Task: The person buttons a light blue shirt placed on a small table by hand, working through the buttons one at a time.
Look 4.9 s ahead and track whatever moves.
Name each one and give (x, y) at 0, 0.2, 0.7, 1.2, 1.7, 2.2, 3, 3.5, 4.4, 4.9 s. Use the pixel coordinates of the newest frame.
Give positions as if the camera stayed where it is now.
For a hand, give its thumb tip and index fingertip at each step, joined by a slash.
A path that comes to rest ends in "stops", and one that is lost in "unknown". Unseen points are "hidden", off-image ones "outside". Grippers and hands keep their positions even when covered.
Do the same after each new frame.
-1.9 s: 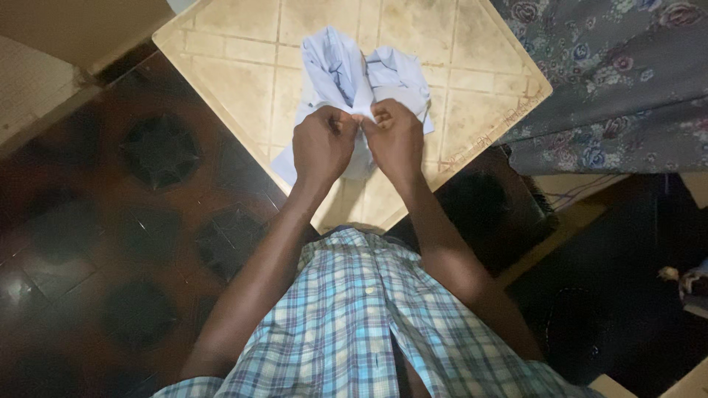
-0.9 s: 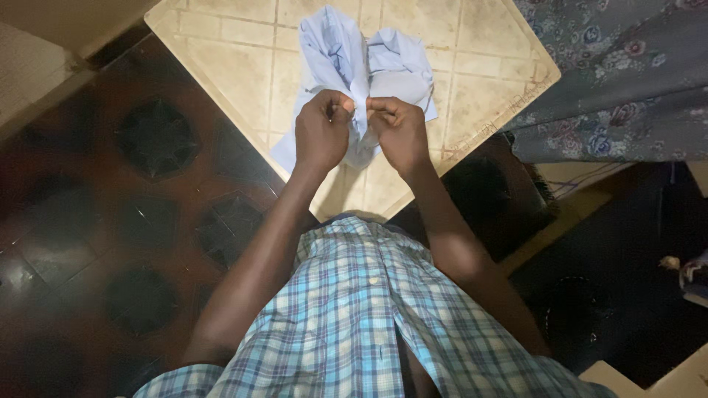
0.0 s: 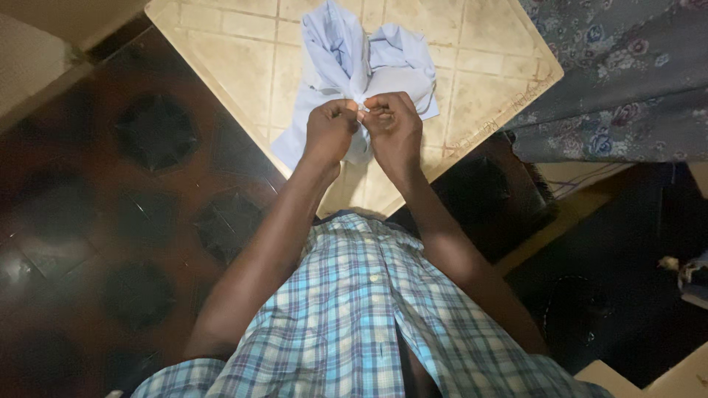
light blue shirt: (357, 82) (358, 82) (359, 83) (358, 93) (358, 107) (359, 113) (356, 120) stops
left hand: (357, 109)/(362, 109) (356, 112)/(360, 111) (353, 110)/(351, 106) (368, 153)/(370, 150) (355, 131)/(364, 128) (320, 93)/(304, 95) (336, 94)/(339, 74) (321, 121)/(324, 97) (338, 73)/(321, 61) (351, 118)/(348, 124)
right hand: (362, 115)/(370, 105) (362, 111)/(369, 105) (368, 117)/(366, 114) (366, 129)/(366, 131) (370, 143)/(360, 130) (372, 141)/(372, 125) (369, 162)/(346, 134) (375, 147)/(374, 141) (379, 146)/(354, 112) (362, 150)/(348, 113)

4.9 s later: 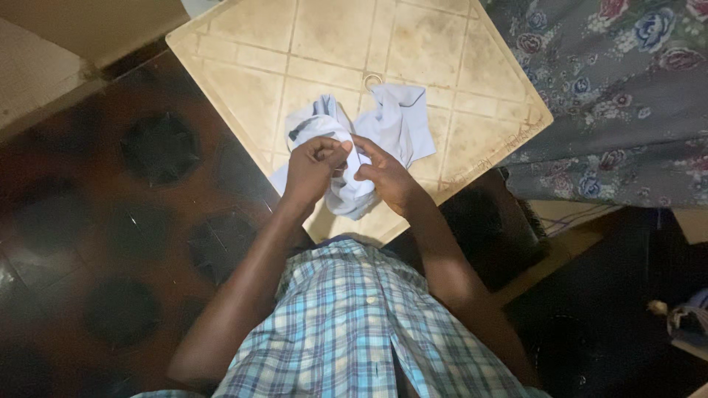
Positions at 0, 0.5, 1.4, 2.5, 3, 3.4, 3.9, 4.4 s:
left hand: (348, 143)/(345, 149) (348, 153)/(340, 154) (349, 157)/(340, 162) (344, 147)/(342, 149) (339, 147)/(340, 144) (342, 143)/(338, 144) (348, 151)/(352, 150) (352, 154)/(359, 155)
right hand: (357, 174)/(345, 138) (376, 143)/(361, 133) (368, 144)/(388, 117) (354, 144)/(373, 115) (359, 144)/(369, 119) (360, 145)/(364, 122) (351, 152)/(360, 124) (359, 155)/(363, 141)

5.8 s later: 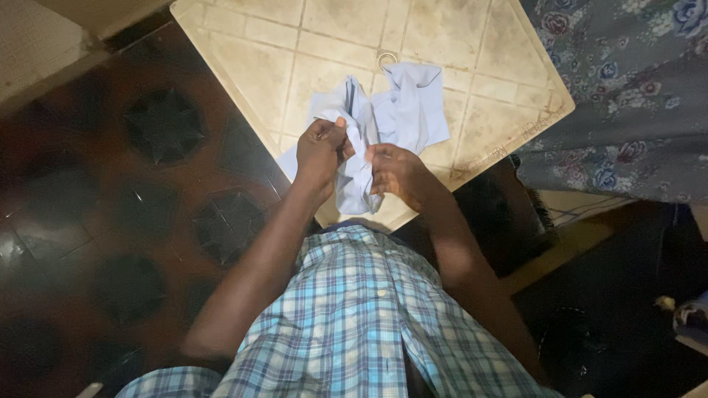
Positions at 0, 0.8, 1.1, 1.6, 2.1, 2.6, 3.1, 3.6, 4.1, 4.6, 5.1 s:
left hand: (343, 122)/(343, 133) (346, 128)/(347, 125) (362, 130)/(365, 120) (368, 129)/(368, 129) (353, 136)/(345, 137) (357, 129)/(356, 129) (356, 127)/(355, 126) (357, 125)/(354, 126) (371, 128)/(371, 139) (366, 130)/(368, 131) (361, 135)/(370, 132)
right hand: (370, 156)/(363, 151) (395, 120)/(398, 126) (372, 127)/(377, 130) (376, 126)/(382, 127) (364, 135)/(370, 128) (371, 132)/(372, 126) (381, 132)/(379, 125) (375, 130)/(371, 125) stops

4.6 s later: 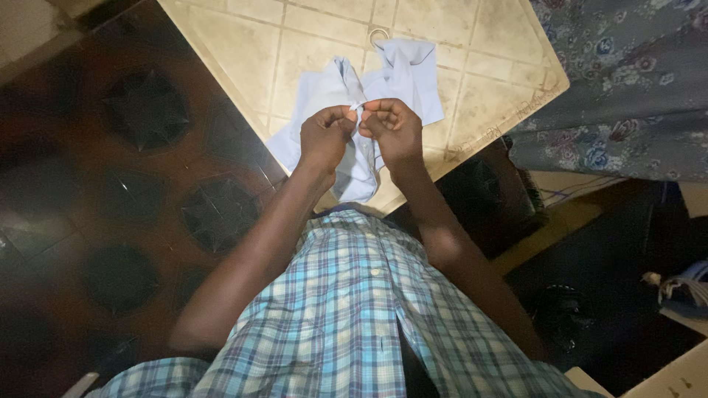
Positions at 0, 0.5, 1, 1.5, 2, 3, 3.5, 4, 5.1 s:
left hand: (355, 114)/(357, 114) (350, 119)/(359, 116) (352, 123)/(363, 118) (347, 115)/(359, 114) (350, 112)/(355, 112) (349, 116)/(352, 118) (343, 114)/(353, 121) (349, 111)/(356, 122) (359, 123)/(335, 103)

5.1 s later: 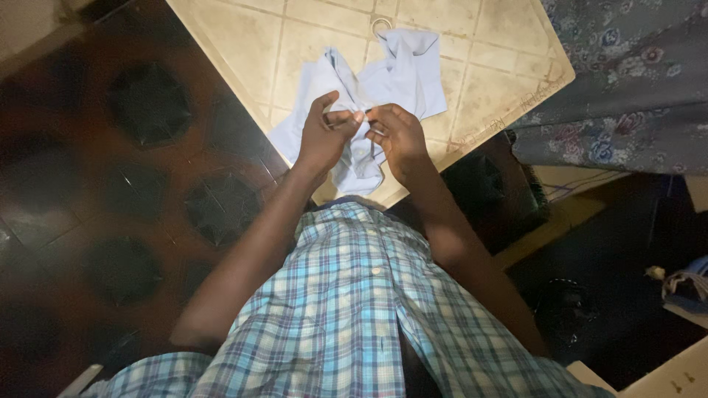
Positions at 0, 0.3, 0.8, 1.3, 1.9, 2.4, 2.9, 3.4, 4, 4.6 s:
left hand: (360, 117)/(337, 96) (365, 129)/(331, 91) (321, 105)/(283, 97) (337, 87)/(301, 52) (363, 95)/(354, 88) (361, 98)/(356, 93) (352, 88)/(343, 87) (360, 88)/(350, 91) (360, 99)/(357, 97) (359, 98)/(354, 95)
right hand: (377, 110)/(373, 113) (372, 113)/(378, 116) (374, 126)/(385, 115) (360, 114)/(372, 95) (370, 107)/(365, 96) (378, 103)/(370, 97) (390, 95)/(387, 90) (366, 104)/(374, 89) (375, 99)/(375, 87) (374, 98)/(380, 89)

